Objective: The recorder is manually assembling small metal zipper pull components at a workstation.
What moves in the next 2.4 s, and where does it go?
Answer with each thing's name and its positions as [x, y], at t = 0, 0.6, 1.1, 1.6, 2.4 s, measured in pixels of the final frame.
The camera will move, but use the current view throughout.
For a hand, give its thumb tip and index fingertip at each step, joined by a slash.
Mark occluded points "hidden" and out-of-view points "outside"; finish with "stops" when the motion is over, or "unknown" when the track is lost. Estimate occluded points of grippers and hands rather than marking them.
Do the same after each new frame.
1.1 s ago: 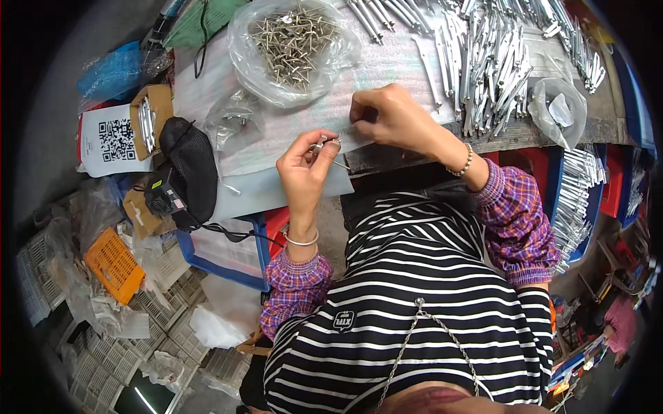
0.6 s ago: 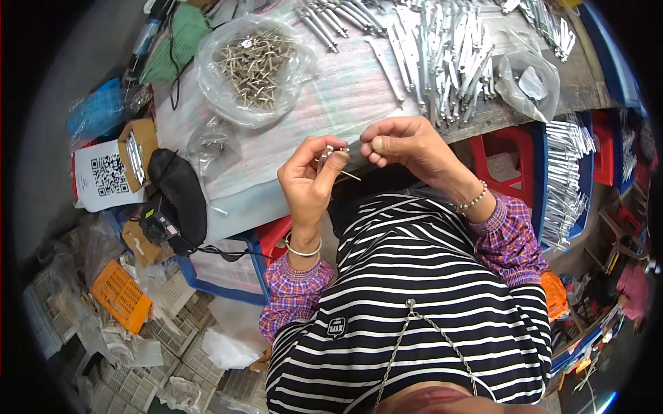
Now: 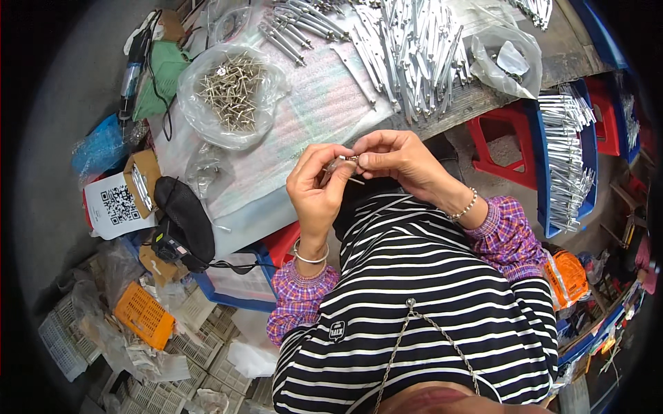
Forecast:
bunch of small metal pins: [342, 164] [343, 165] [328, 160] [319, 160] [347, 160]
long flat silver metal bar: [354, 77] [354, 77] [352, 68] [339, 70] [381, 169]
left hand: [350, 161]/[347, 152] [352, 165]/[350, 155] [339, 157]/[335, 154] [329, 156]/[325, 153] [358, 156]/[354, 149]
right hand: [364, 158]/[356, 151] [364, 161]/[355, 150] [357, 94]/[353, 83] [347, 77]/[337, 61] [380, 151]/[365, 152]

